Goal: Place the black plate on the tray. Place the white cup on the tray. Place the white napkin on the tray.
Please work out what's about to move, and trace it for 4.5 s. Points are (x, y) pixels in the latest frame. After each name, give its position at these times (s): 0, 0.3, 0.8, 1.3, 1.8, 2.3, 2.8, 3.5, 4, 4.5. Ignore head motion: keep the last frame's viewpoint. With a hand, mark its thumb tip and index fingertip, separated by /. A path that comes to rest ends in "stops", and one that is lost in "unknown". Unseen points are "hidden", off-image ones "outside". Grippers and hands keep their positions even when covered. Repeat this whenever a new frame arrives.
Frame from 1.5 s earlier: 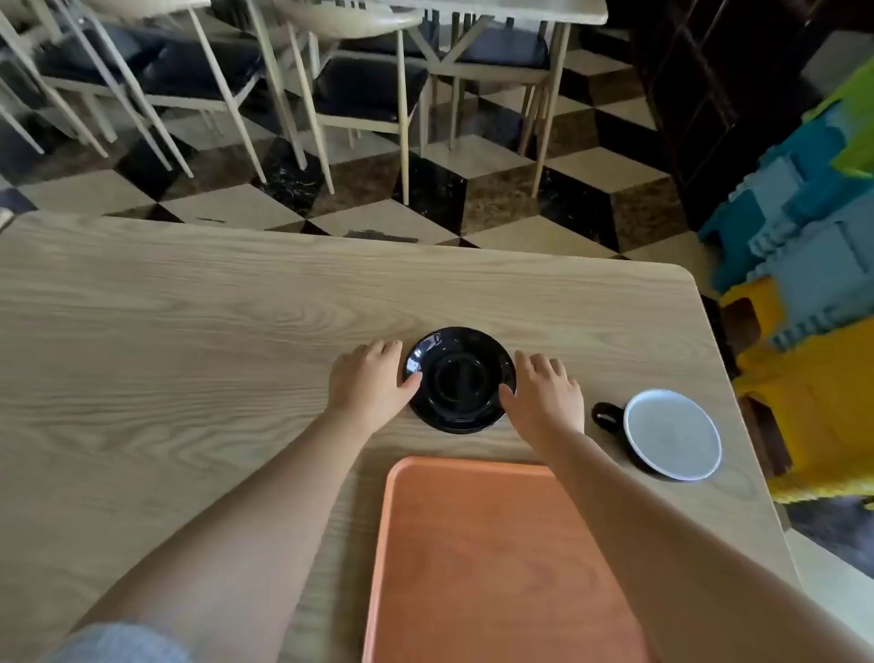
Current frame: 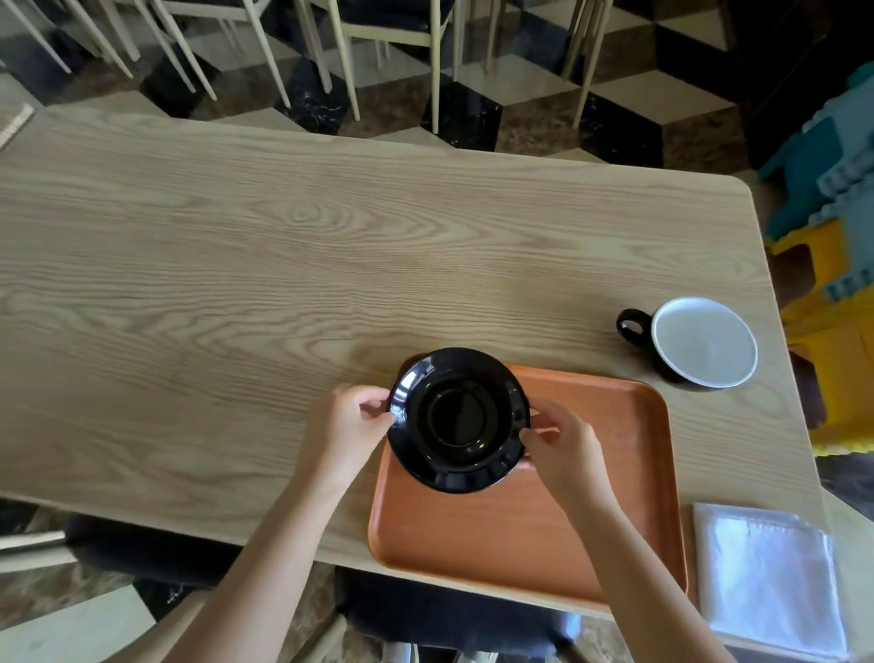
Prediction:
white cup with black exterior: (702, 343) (702, 343) (702, 343) (702, 343) (701, 342) (674, 371) (629, 406) stops
folded white napkin: (767, 578) (767, 578) (767, 578) (767, 578) (767, 578) (767, 578) (767, 578) (767, 578) (780, 582) (832, 608)
left hand: (393, 415)/(399, 396) (392, 418)/(398, 397) (382, 392)/(382, 383) (655, 336)/(642, 297) (658, 333)/(639, 328) (619, 358)/(609, 357) (579, 392)/(573, 381) (699, 550)/(697, 498) outside/(708, 610) (729, 616)/(732, 565)
right hand: (530, 435)/(511, 401) (528, 434)/(521, 398) (537, 434)/(533, 411) (748, 366)/(776, 326) (753, 359)/(747, 333) (737, 386)/(716, 343) (688, 417)/(668, 376) (752, 545)/(765, 500) (820, 600)/(834, 557) (831, 596)/(833, 586)

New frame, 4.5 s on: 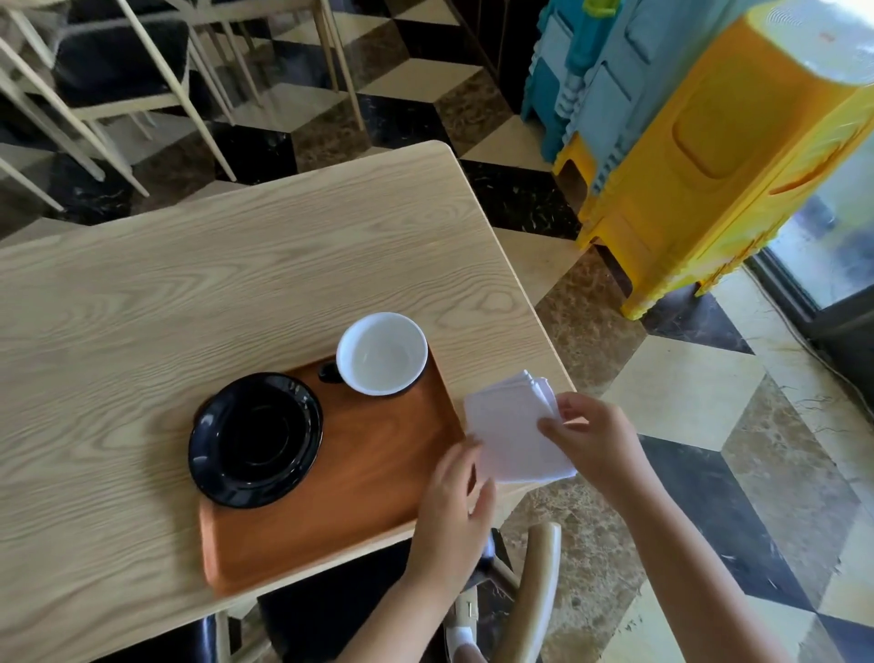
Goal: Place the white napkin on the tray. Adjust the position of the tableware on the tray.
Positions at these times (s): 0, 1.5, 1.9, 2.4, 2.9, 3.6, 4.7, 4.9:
black plate: (255, 439) (255, 439) (255, 439) (257, 438) (260, 469) (251, 477) stops
white cup with black exterior: (381, 354) (381, 354) (381, 354) (381, 354) (381, 354) (381, 354) (366, 381) (366, 381)
folded white napkin: (518, 431) (402, 465) stops
left hand: (489, 473)/(486, 435) (390, 514)/(386, 466) (375, 536)/(377, 474) (231, 534)/(232, 491) (235, 572)/(236, 524) (271, 458)/(267, 424) (324, 390)/(317, 349) (322, 392)/(310, 350)
right hand: (542, 421)/(535, 414) (434, 489)/(423, 452) (413, 497)/(397, 452) (318, 480)/(306, 449) (321, 519)/(311, 484) (358, 418)/(352, 398) (405, 363)/(383, 336) (403, 365)/(381, 335)

